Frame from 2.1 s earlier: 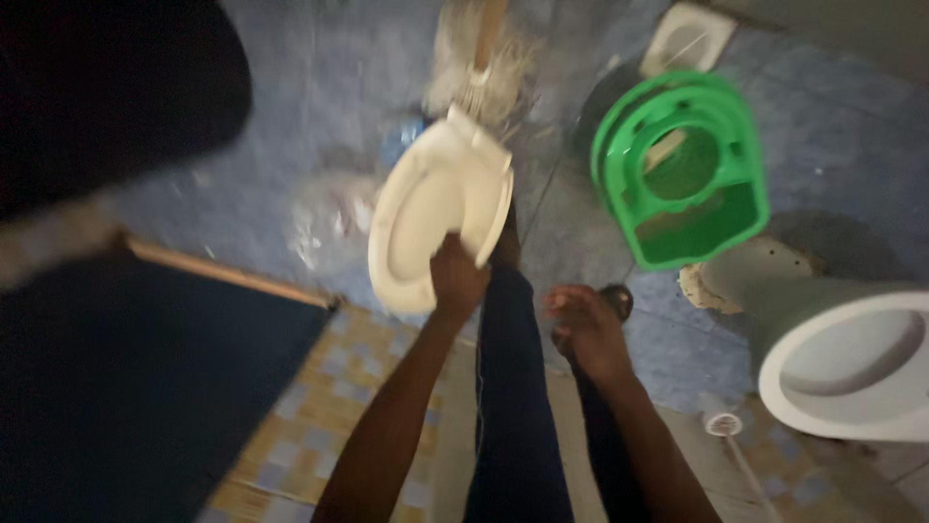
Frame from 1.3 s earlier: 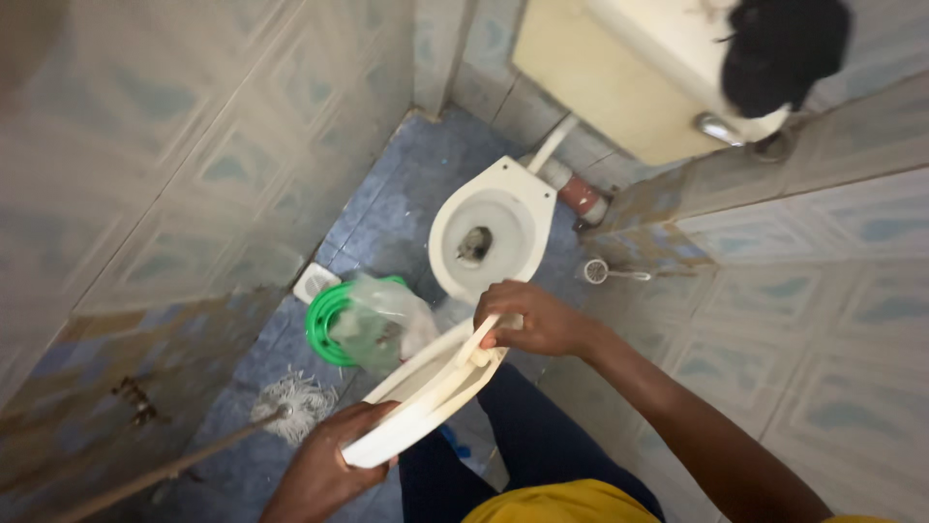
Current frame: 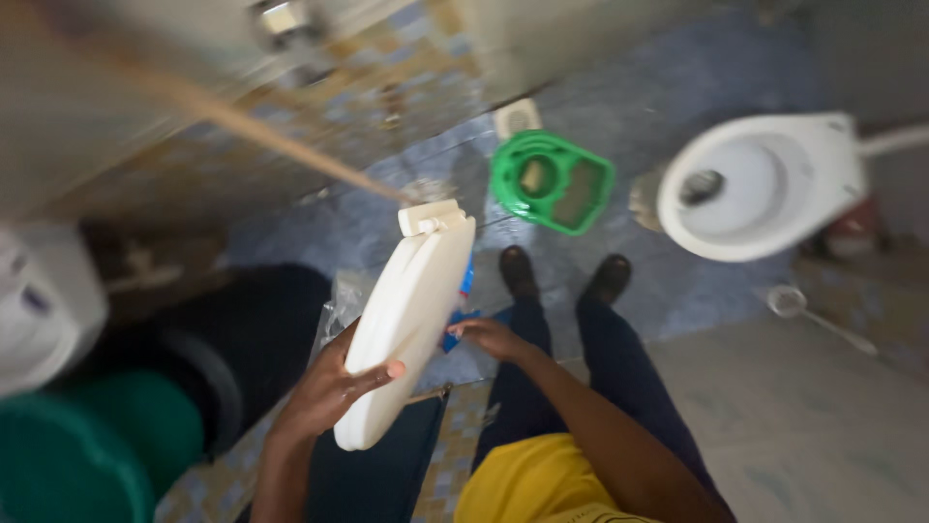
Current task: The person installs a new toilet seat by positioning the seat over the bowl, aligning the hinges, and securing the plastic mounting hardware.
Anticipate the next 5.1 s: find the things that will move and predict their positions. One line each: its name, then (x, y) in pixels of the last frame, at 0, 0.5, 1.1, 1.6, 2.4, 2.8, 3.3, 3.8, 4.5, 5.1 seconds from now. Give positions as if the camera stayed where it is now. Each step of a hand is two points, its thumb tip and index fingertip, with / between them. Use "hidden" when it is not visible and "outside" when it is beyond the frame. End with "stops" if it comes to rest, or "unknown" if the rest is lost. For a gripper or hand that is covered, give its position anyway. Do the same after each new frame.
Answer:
white toilet seat with lid: (408, 323) (248, 381) (163, 376) (379, 240) (495, 144) (510, 173) (647, 204) (726, 331) (703, 155) (694, 142)
clear printed plastic bag: (345, 305) (211, 363) (351, 254) stops
left hand: (401, 368)/(392, 328) (238, 465)/(236, 414) (300, 454)/(282, 393) (478, 409)/(454, 339) (474, 335)/(516, 276) (485, 340)/(537, 279) (567, 325)/(634, 279) (703, 336)/(692, 298) (710, 104)/(679, 106) (700, 86)/(671, 87)
right hand: (455, 333)/(451, 328) (326, 288)/(331, 292) (397, 324)/(384, 256) (616, 325)/(662, 242) (715, 310)/(746, 244) (732, 278)/(732, 222) (850, 304)/(848, 259) (853, 289)/(825, 275) (773, 152)/(752, 162) (751, 152)/(747, 165)

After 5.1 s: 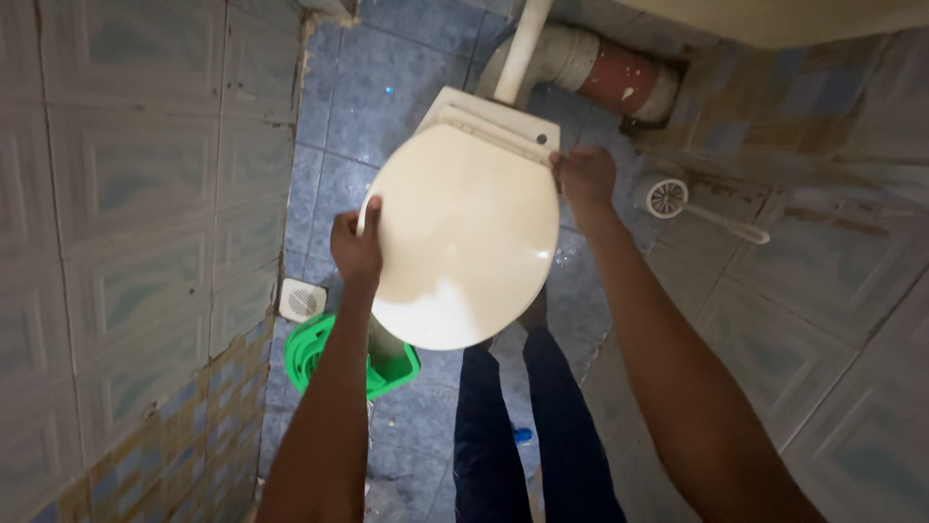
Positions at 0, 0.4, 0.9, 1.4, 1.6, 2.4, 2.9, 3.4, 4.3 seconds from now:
white toilet seat with lid: (460, 232) (468, 243) (470, 249) (472, 249) (472, 248) (497, 250) (501, 247) (497, 250) (526, 239)
left hand: (380, 201)/(368, 217) (388, 222)/(371, 226) (431, 245)/(368, 210) (407, 326)/(395, 339) (405, 322)/(390, 334) (408, 323)/(387, 323) (432, 321)/(402, 317) (432, 322)/(407, 320) (451, 358)/(437, 351)
right hand: (549, 155)/(563, 169) (548, 162)/(556, 165) (540, 168)/(555, 171) (551, 173)/(567, 179) (555, 173)/(571, 178) (587, 186)/(591, 194) (587, 178)/(600, 187) (582, 174)/(593, 183) (612, 210)/(646, 194)

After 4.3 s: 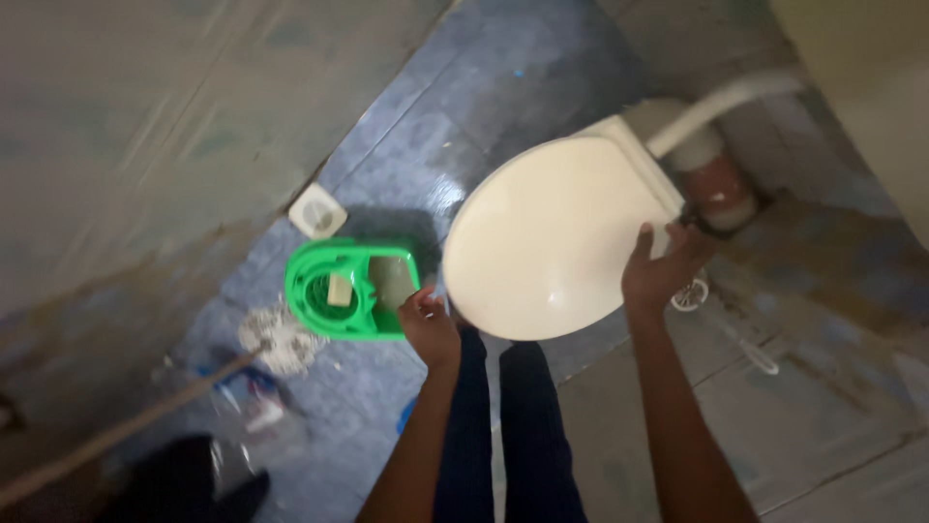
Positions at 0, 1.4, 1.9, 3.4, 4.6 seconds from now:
blue fabric bag: (405, 418) (405, 418) (405, 418) (405, 418) (330, 328)
left hand: (441, 300)/(430, 288) (290, 497)/(296, 492) (296, 414)/(300, 412) (361, 440)/(368, 439) (213, 446)/(201, 439)
right hand: (645, 227)/(675, 227) (239, 504)/(254, 493) (283, 435)/(282, 436) (278, 436)/(282, 432) (252, 388)/(257, 372)

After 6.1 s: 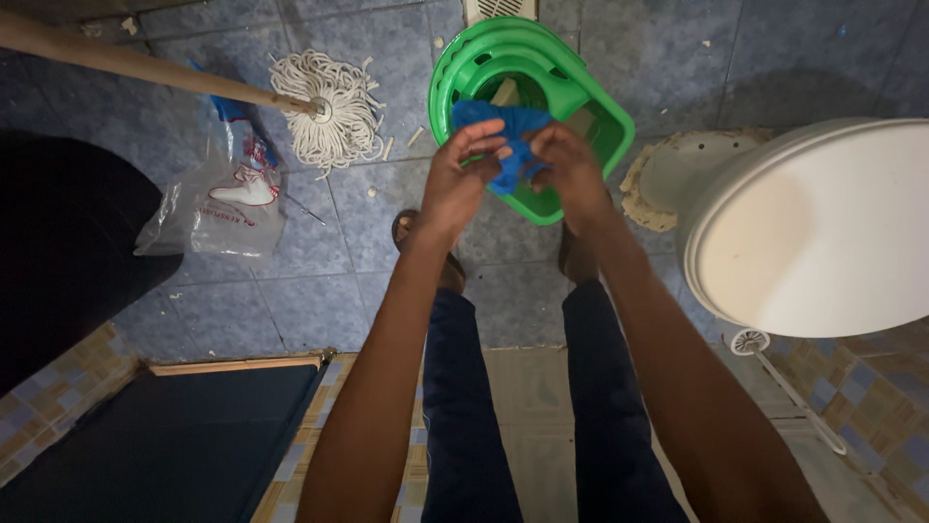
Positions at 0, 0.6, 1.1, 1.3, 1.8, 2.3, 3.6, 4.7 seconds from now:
left hand: (505, 162)/(499, 129) (511, 171)/(514, 134) (510, 169)/(517, 142) (513, 163)/(515, 145) (507, 164)/(514, 159) (507, 164)/(505, 155) (497, 153)/(498, 164) (536, 194)/(534, 193)
right hand: (536, 148)/(533, 146) (530, 174)/(530, 153) (525, 186)/(531, 167) (524, 184)/(527, 166) (531, 181)/(530, 164) (525, 176)/(524, 161) (518, 176)/(524, 157) (556, 140)/(538, 165)

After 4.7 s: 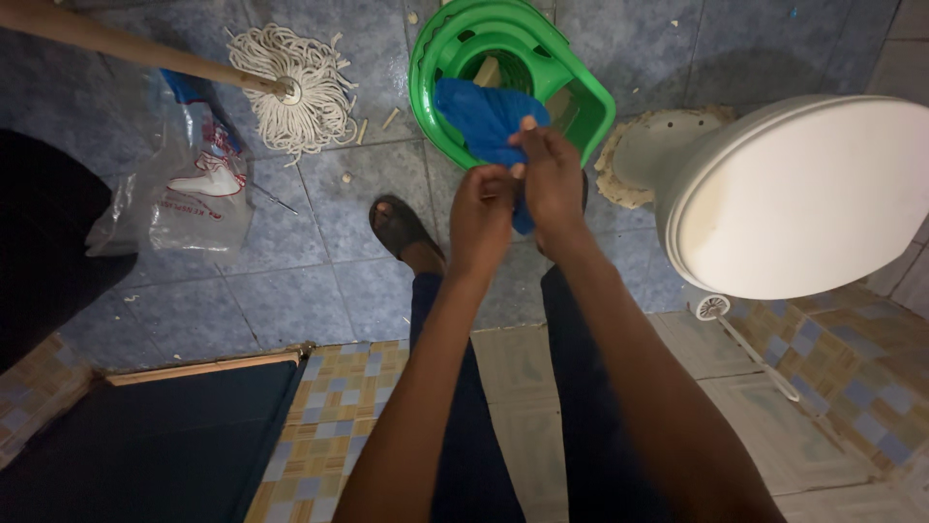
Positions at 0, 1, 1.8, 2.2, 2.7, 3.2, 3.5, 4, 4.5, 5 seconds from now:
blue fabric bag: (491, 128) (497, 161) (498, 166) (488, 164) (502, 152) (488, 154) (486, 153) (477, 150) (446, 164) (453, 144)
left hand: (512, 178)/(511, 177) (488, 157)/(466, 146) (493, 184)/(497, 169) (478, 156)/(480, 147) (497, 172)/(493, 169) (503, 148)/(498, 139) (498, 143)/(500, 139) (496, 165)/(486, 157) (429, 157)/(436, 168) (449, 146)/(436, 125)
right hand: (529, 123)/(512, 149) (527, 120)/(507, 139) (521, 131)/(505, 145) (520, 184)/(533, 144) (556, 162)/(568, 151) (529, 149)/(526, 148) (525, 129)/(519, 128) (515, 135)/(511, 130) (471, 154)/(472, 139) (496, 119)/(493, 111)

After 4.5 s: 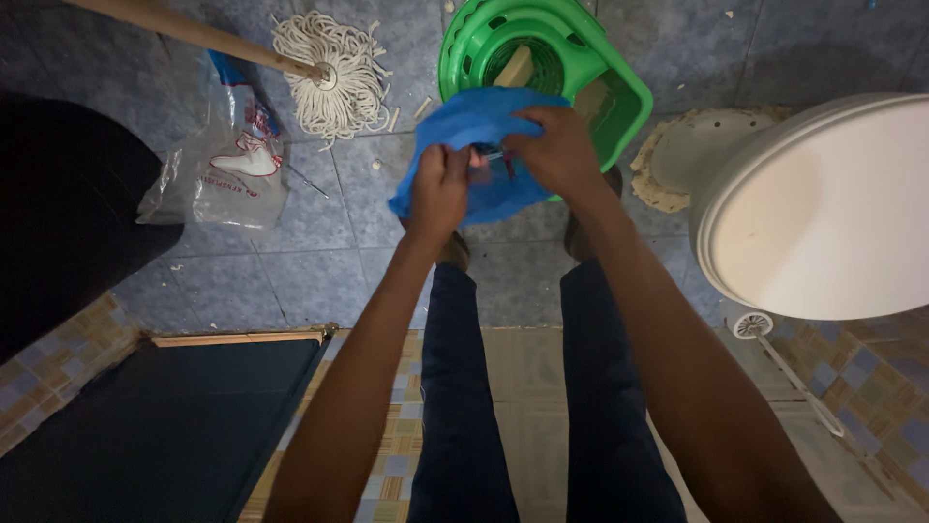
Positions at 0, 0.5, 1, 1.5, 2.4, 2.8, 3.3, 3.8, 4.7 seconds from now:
blue fabric bag: (482, 150) (489, 128) (462, 157) (226, 439) hidden hidden hidden hidden hidden
left hand: (465, 140)/(470, 153) (483, 129)/(472, 106) (465, 195)/(438, 146) (93, 436)/outside unknown
right hand: (510, 140)/(511, 124) (540, 103)/(537, 94) (512, 124)/(497, 133) (294, 332)/(284, 324) unknown

